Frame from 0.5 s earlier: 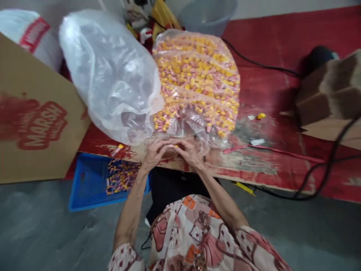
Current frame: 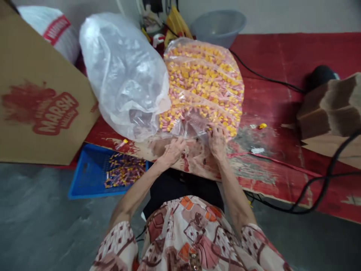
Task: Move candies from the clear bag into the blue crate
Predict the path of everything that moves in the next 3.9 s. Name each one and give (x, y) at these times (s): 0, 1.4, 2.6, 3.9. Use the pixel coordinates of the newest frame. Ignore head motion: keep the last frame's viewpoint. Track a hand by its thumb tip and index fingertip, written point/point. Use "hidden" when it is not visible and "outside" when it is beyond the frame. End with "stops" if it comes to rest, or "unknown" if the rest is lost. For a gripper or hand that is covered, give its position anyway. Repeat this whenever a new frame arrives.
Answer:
left hand: (178, 149)/(184, 148) (157, 134)/(156, 130) (124, 168)/(127, 168) (143, 124)/(145, 121)
right hand: (210, 129)/(207, 125) (180, 134)/(181, 140) (201, 122)/(197, 118) (180, 140)/(179, 138)

